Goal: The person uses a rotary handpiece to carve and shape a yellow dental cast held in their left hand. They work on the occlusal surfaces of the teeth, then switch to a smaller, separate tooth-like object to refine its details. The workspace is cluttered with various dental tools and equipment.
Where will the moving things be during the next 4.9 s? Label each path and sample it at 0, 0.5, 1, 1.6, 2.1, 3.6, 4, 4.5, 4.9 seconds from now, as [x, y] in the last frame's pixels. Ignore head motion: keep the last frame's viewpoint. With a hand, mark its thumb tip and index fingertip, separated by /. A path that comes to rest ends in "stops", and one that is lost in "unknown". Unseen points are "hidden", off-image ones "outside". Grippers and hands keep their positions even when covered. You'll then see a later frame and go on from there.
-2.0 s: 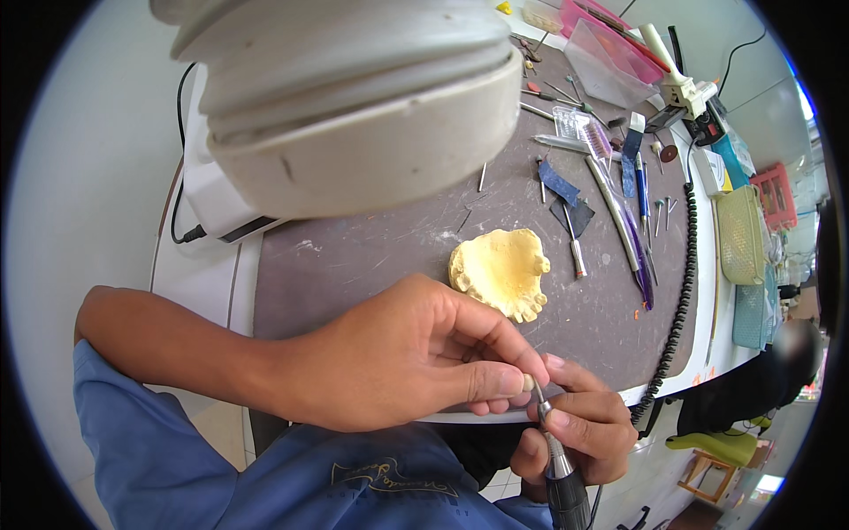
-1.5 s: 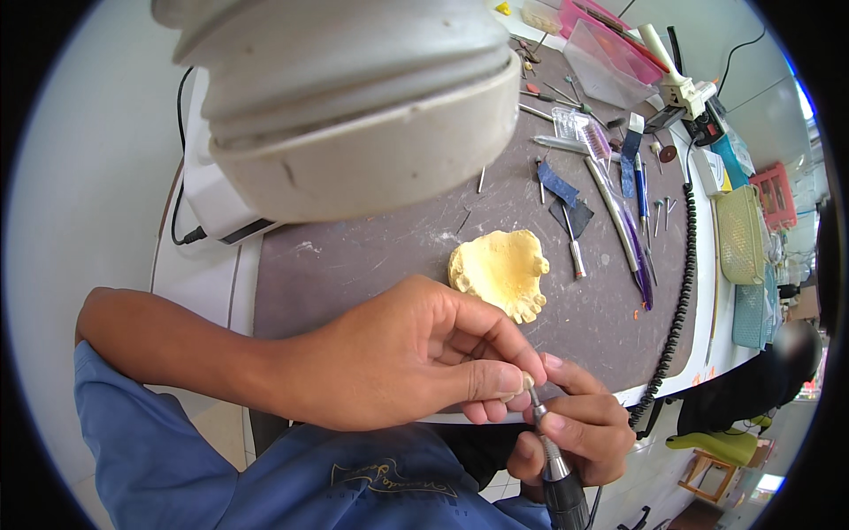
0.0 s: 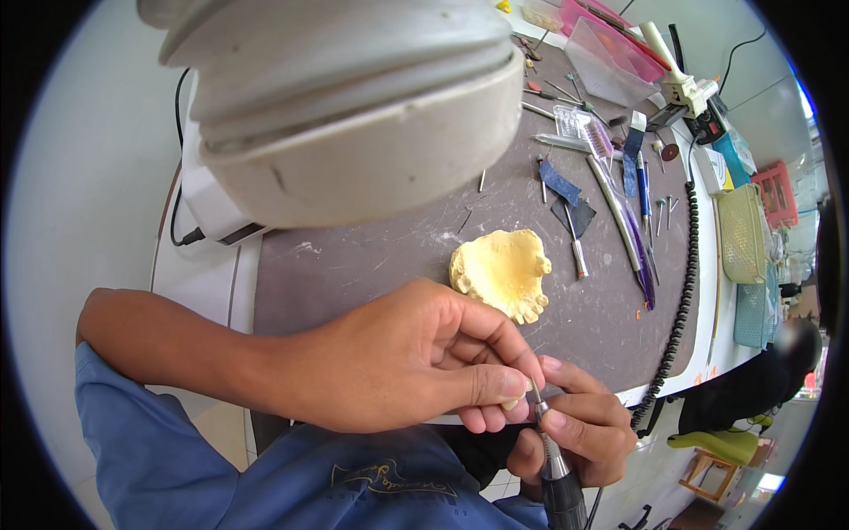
left hand: [522, 388]/[534, 387] [522, 395]/[534, 388] [522, 403]/[537, 391] [520, 401]/[535, 383] [524, 404]/[536, 388] [524, 406]/[531, 390] [518, 412]/[528, 394] [522, 419]/[533, 395] [523, 411]/[531, 396]

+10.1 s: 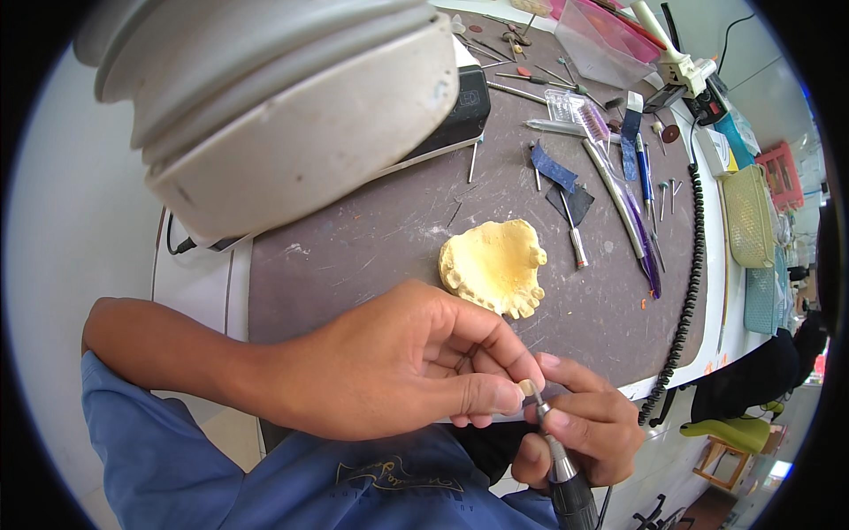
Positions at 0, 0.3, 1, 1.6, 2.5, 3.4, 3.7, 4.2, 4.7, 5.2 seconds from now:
black and silver rotary handpiece: [564, 473] [559, 474] [567, 475] [579, 474] [600, 460] [565, 477] [557, 476] [563, 482] [560, 476] [557, 477]
left hand: [524, 403]/[539, 390] [524, 406]/[537, 391] [529, 404]/[540, 389] [528, 400]/[542, 381] [506, 400]/[526, 373] [515, 396]/[530, 387] [520, 394]/[533, 388] [522, 397]/[536, 393] [521, 397]/[536, 391] [515, 399]/[531, 392]
right hand: [504, 435]/[553, 410] [500, 436]/[545, 413] [501, 435]/[555, 409] [521, 436]/[575, 411] [553, 406]/[607, 386] [502, 431]/[562, 416] [495, 434]/[550, 415] [497, 433]/[550, 416] [498, 432]/[552, 416] [495, 436]/[545, 419]

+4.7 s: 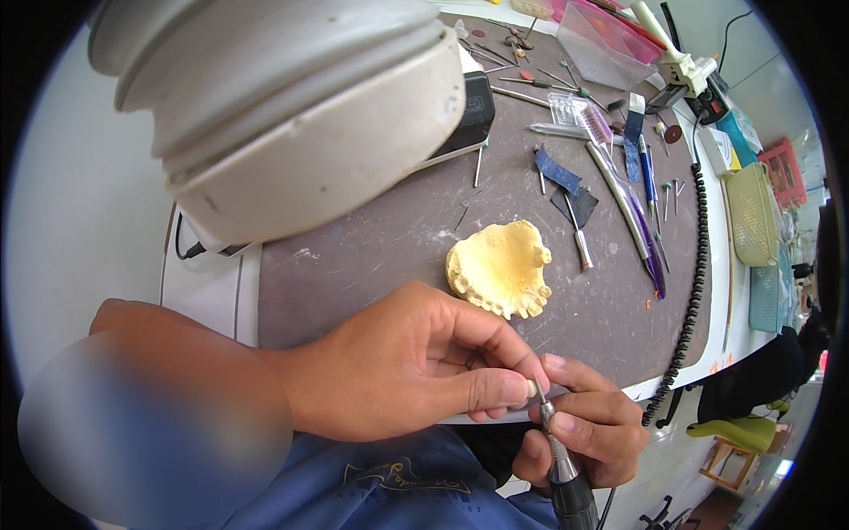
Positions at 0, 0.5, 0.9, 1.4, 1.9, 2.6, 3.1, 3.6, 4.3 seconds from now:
small ivory dental bridge: [531, 388] [531, 390] [533, 390] [533, 389] [532, 388] [531, 388] [531, 388] [534, 369] [536, 367]
left hand: [526, 396]/[541, 391] [520, 398]/[536, 392] [526, 399]/[542, 392] [527, 395]/[542, 392] [526, 391]/[540, 388] [525, 387]/[539, 384] [529, 386]/[539, 386] [522, 380]/[533, 362] [507, 385]/[513, 361]
right hand: [503, 432]/[557, 415] [501, 436]/[549, 418] [504, 439]/[559, 420] [501, 443]/[553, 422] [500, 443]/[551, 423] [502, 438]/[555, 416] [503, 436]/[553, 418] [523, 443]/[576, 430] [505, 432]/[554, 419]

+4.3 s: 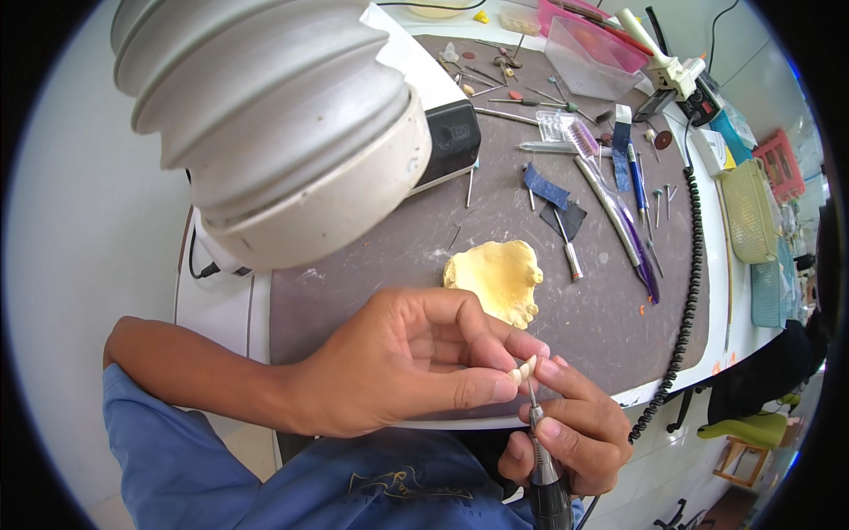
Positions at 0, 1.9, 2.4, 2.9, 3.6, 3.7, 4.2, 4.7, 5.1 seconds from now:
small ivory dental bridge: [523, 371] [524, 377] [524, 374] [522, 373] [528, 374] [527, 373] [539, 377] [534, 376] [530, 375]
left hand: [496, 389]/[501, 366] [498, 399]/[503, 384] [498, 396]/[501, 381] [498, 398]/[500, 383] stops

